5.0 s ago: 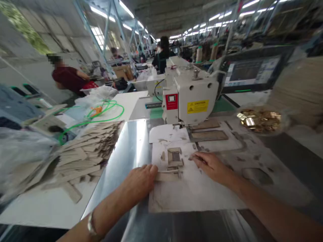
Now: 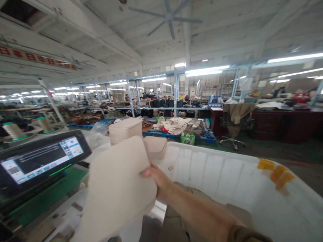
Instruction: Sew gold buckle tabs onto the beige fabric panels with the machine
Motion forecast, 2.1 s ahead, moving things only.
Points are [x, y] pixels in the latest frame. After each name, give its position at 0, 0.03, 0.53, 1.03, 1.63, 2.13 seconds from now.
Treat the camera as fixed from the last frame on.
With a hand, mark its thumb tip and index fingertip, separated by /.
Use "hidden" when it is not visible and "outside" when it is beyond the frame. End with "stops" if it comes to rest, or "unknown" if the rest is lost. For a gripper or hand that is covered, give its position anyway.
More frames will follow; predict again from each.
stack of beige fabric panels: [117, 192] [107, 198] outside outside outside outside
right hand: [141, 177]/[136, 165] [134, 190]/[130, 175] unknown

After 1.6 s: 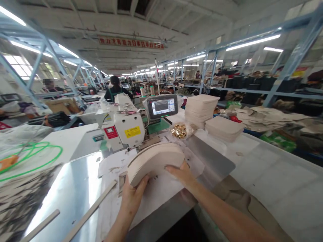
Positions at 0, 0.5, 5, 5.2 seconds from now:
stack of beige fabric panels: [155, 160] [165, 153] [167, 181] [166, 183]
left hand: [146, 175]/[142, 168] [153, 168]/[150, 160] outside outside
right hand: [166, 167]/[169, 152] [171, 154]/[170, 150] [174, 172]/[172, 166] [174, 174]/[172, 166]

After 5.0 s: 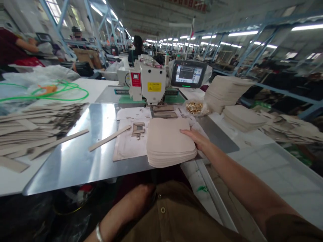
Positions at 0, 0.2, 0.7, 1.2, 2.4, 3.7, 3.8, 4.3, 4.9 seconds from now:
stack of beige fabric panels: [170, 141] [169, 141] [167, 150] [168, 150] [174, 148] [178, 143] stops
single beige fabric panel: hidden hidden hidden hidden [204, 116] [167, 118] [167, 117] [165, 114] [165, 115]
left hand: [156, 198]/[160, 198] [155, 207]/[161, 202] [155, 128]/[153, 122] [157, 129]/[156, 121] [167, 142]/[174, 130] [151, 129]/[159, 122] [152, 128]/[160, 121] [151, 128]/[160, 122] [159, 125]/[163, 123]
right hand: [180, 132]/[179, 129] [180, 133]/[179, 129] [181, 135]/[180, 130] [185, 137]/[185, 124] [210, 113]/[208, 113] [174, 108]/[172, 108] [177, 107]/[178, 101] [180, 125]/[176, 118] [177, 130]/[175, 123]

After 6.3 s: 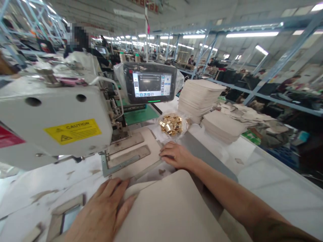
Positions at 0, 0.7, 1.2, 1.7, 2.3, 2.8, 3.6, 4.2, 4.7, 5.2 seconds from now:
beige fabric strip: [29, 236] outside outside [112, 188] [95, 193] [97, 196] [112, 183] [120, 172] [118, 169] [124, 160]
gold buckle: hidden hidden hidden hidden [149, 139] [149, 147] [139, 161] [144, 160] [142, 156] [147, 147]
left hand: [130, 199]/[130, 184] outside [47, 233]/[47, 231] [124, 178]/[123, 182] [116, 175]/[119, 179] [118, 179]/[123, 175] [125, 175]/[128, 177] [129, 172]/[128, 165] [120, 173]/[122, 167] [139, 190]/[132, 170]
right hand: [160, 158]/[159, 158] [162, 160]/[158, 161] [163, 152]/[161, 154] [169, 127]/[167, 125] [148, 135]/[151, 133] [144, 152]/[146, 150] [140, 158]/[136, 164] [145, 158]/[140, 162] [138, 158]/[143, 158] [145, 148]/[149, 148]

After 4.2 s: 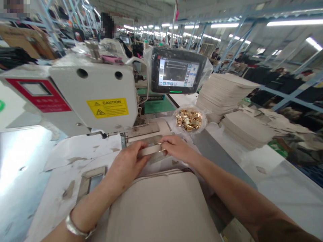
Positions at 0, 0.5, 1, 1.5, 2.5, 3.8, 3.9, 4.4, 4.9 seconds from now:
beige fabric strip: [142, 153] [142, 149] [148, 143] [146, 139] [149, 137] [147, 139] [146, 139] [137, 139] [142, 142]
gold buckle: [161, 148] [161, 143] [165, 137] [162, 132] [166, 130] [169, 129] [168, 127] [176, 122] [163, 135]
left hand: [148, 155]/[147, 149] [140, 154]/[141, 150] [156, 173]/[150, 155] [155, 167]/[145, 149] [140, 150]/[132, 138] [136, 145]/[134, 141] [135, 144]/[133, 143] [128, 141]/[122, 144] [127, 151]/[119, 151]
right hand: [163, 146]/[158, 149] [157, 144]/[161, 145] [164, 136]/[167, 137] [161, 133]/[164, 134] [164, 130]/[167, 130] [167, 130]/[169, 128] [166, 129]/[167, 128] [172, 123]/[174, 124] [160, 132]/[164, 137]

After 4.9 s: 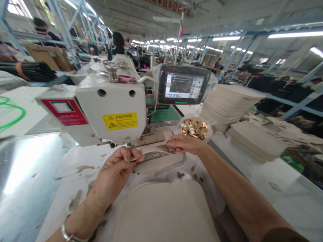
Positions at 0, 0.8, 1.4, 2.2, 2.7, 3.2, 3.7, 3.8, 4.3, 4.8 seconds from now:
beige fabric strip: [149, 153] [153, 154] [146, 155] [149, 154] [151, 148] [149, 147] [153, 148] stops
gold buckle: [169, 146] [169, 143] [160, 148] [162, 148] [167, 142] stops
left hand: [135, 162]/[127, 162] [149, 164]/[149, 151] [146, 159]/[144, 162] [148, 161]/[148, 148] [162, 177]/[155, 155] [161, 171]/[152, 153] [135, 160]/[134, 158] [136, 159]/[135, 159] [127, 157]/[125, 160] [132, 160]/[140, 157]
right hand: [167, 143]/[170, 148] [164, 149]/[166, 145] [162, 151]/[156, 152] [157, 151]/[162, 151] [166, 143]/[169, 143] [162, 142]/[168, 144] [167, 143]/[169, 144] stops

